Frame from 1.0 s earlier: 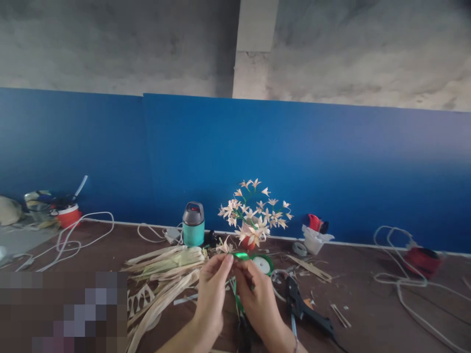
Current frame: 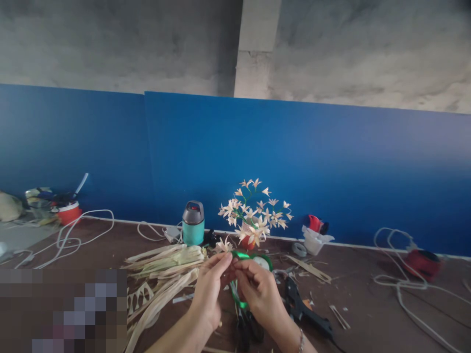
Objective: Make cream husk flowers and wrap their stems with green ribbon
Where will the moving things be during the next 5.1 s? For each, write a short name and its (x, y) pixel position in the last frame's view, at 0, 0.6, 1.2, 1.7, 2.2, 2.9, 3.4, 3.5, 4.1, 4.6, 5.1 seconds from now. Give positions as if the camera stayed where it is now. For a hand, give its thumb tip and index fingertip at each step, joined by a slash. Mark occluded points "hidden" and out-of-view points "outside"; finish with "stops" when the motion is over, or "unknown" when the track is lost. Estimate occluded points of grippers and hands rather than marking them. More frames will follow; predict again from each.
cream husk flower on a stem: (224, 246) (242, 247) (247, 252) (248, 257) (253, 254) (252, 255) (251, 257) (251, 259) (243, 252) (231, 241) (195, 229)
green satin ribbon strip: (241, 256) (244, 282) (249, 287) (251, 290) (249, 284) (251, 290) (253, 293) (254, 297) (248, 281) (238, 262) (228, 256)
left hand: (233, 255)/(231, 260) (242, 259)/(244, 254) (244, 260)/(238, 271) (241, 275)/(244, 276) (237, 270)/(245, 267) (248, 273)/(243, 277) (248, 272)/(242, 275) (247, 268)/(242, 279) (242, 261)/(237, 270) (233, 250)/(229, 259) (199, 244)/(197, 242)
right hand: (236, 271)/(230, 270) (244, 263)/(243, 259) (246, 261)/(245, 263) (247, 269)/(249, 272) (249, 261)/(250, 270) (250, 269)/(250, 274) (247, 269)/(246, 271) (244, 270)/(243, 273) (246, 270)/(246, 273) (249, 272)/(244, 274) (258, 269)/(257, 279)

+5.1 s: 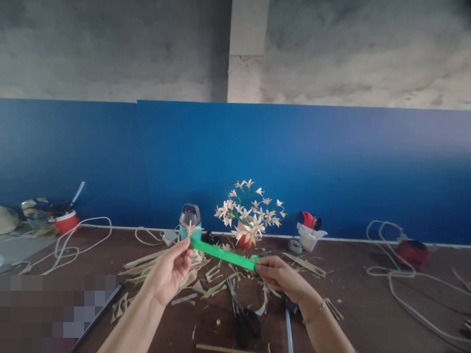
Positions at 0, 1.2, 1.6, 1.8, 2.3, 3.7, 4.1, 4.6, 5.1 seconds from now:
cream husk flower on a stem: (191, 230) (234, 296) (239, 293) (239, 293) (240, 292) (232, 294) stops
green satin ribbon strip: (224, 255) (237, 333) (237, 331) (236, 330) (233, 321) (231, 329) (236, 328) (232, 324) (232, 330)
left hand: (195, 245)/(193, 243) (228, 305)/(224, 312) (223, 309)/(225, 310) (219, 307)/(228, 310) (227, 301)/(223, 310) (226, 308)/(220, 313) (233, 311)/(225, 313) (231, 313)/(224, 320) (229, 310)/(222, 320)
right hand: (253, 267)/(253, 277) (224, 311)/(223, 307) (225, 303)/(231, 307) (226, 301)/(231, 306) (231, 302)/(230, 295) (231, 305)/(228, 302) (230, 307)/(230, 305) (229, 310)/(230, 306) (231, 306)/(231, 306)

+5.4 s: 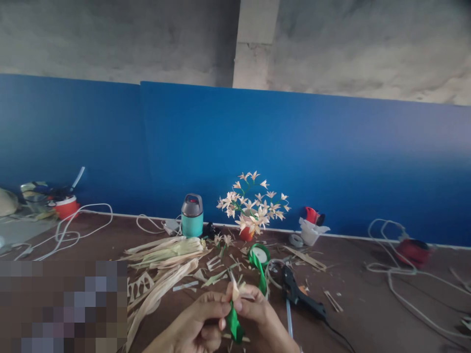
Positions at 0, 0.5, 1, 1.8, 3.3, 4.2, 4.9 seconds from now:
cream husk flower on a stem: (235, 287) (237, 280) (231, 275) (234, 274) (238, 279) (229, 267) (239, 279)
green satin ribbon strip: (234, 322) (236, 312) (232, 298) (234, 310) (238, 314) (228, 289) (238, 315)
left hand: (232, 306)/(222, 309) (232, 300)/(227, 308) (229, 290)/(225, 300) (230, 286)/(223, 292) (239, 294)/(229, 303) (228, 279)/(226, 292) (237, 291)/(229, 297)
right hand: (236, 304)/(233, 305) (235, 295)/(236, 299) (230, 296)/(234, 299) (240, 294)/(234, 288) (237, 293)/(239, 296) (231, 293)/(236, 296) (237, 290)/(239, 292)

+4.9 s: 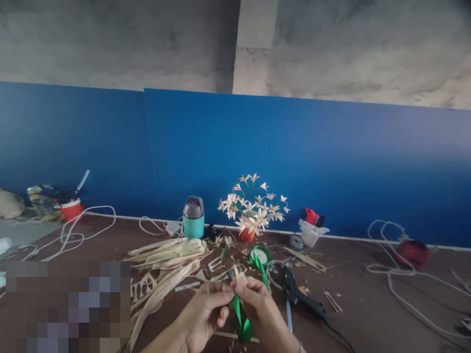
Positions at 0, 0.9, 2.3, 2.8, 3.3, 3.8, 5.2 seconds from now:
cream husk flower on a stem: (239, 278) (237, 276) (235, 276) (239, 276) (236, 278) (237, 277) (226, 266)
green satin ribbon strip: (239, 313) (236, 298) (239, 319) (239, 312) (238, 319) (233, 312) (228, 291)
left hand: (238, 290)/(230, 296) (230, 292)/(229, 305) (234, 299)/(226, 299) (232, 294)/(229, 302) (232, 302)/(230, 304) (225, 290)/(229, 299) (225, 282)/(218, 284)
right hand: (237, 289)/(239, 291) (234, 286)/(235, 293) (234, 286)/(235, 292) (232, 284)/(233, 287) (231, 288)/(231, 294) (231, 288)/(231, 297) (230, 289)/(236, 299)

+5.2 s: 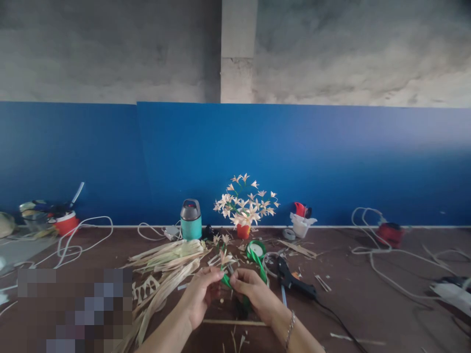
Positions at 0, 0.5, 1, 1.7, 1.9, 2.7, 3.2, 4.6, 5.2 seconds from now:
cream husk flower on a stem: (224, 260) (233, 267) (236, 271) (236, 268) (236, 269) (233, 270) (227, 261) (236, 269) (234, 266)
green satin ribbon strip: (227, 281) (232, 294) (238, 306) (238, 301) (238, 302) (241, 302) (233, 287) (241, 302) (240, 301)
left hand: (224, 274)/(218, 277) (229, 282)/(227, 282) (236, 293)/(233, 292) (234, 285)/(226, 291) (235, 287)/(227, 291) (239, 289)/(229, 294) (231, 280)/(221, 286) (238, 290)/(229, 295) (236, 289)/(229, 292)
right hand: (229, 278)/(235, 288) (232, 278)/(227, 275) (231, 279)/(231, 284) (233, 278)/(235, 283) (232, 278)/(234, 283) (232, 276)/(237, 285) (231, 274)/(233, 284) (233, 277)/(235, 285) (232, 274)/(238, 284)

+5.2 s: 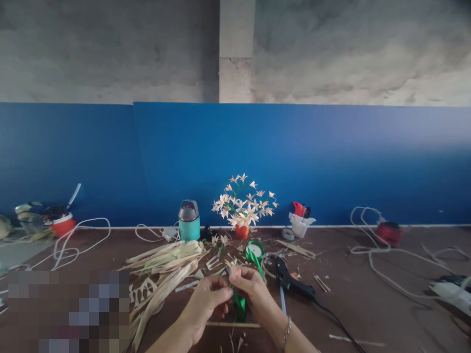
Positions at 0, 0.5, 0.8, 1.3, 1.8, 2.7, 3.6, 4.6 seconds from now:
cream husk flower on a stem: (232, 268) (224, 260) (227, 261) (236, 268) (235, 269) (233, 269) (243, 260) (239, 264)
green satin ribbon strip: (238, 303) (227, 284) (227, 284) (234, 299) (238, 303) (235, 299) (237, 284) (232, 288)
left hand: (234, 290)/(228, 294) (226, 279)/(220, 285) (225, 281)/(221, 284) (230, 284)/(225, 287) (236, 294)/(227, 297) (234, 289)/(229, 292) (236, 276)/(229, 279) (227, 271)/(226, 264)
right hand: (230, 276)/(236, 285) (229, 287)/(235, 289) (230, 289)/(237, 289) (232, 279)/(229, 277) (230, 281)/(234, 287) (232, 281)/(232, 287) (241, 272)/(240, 257) (242, 270)/(238, 274)

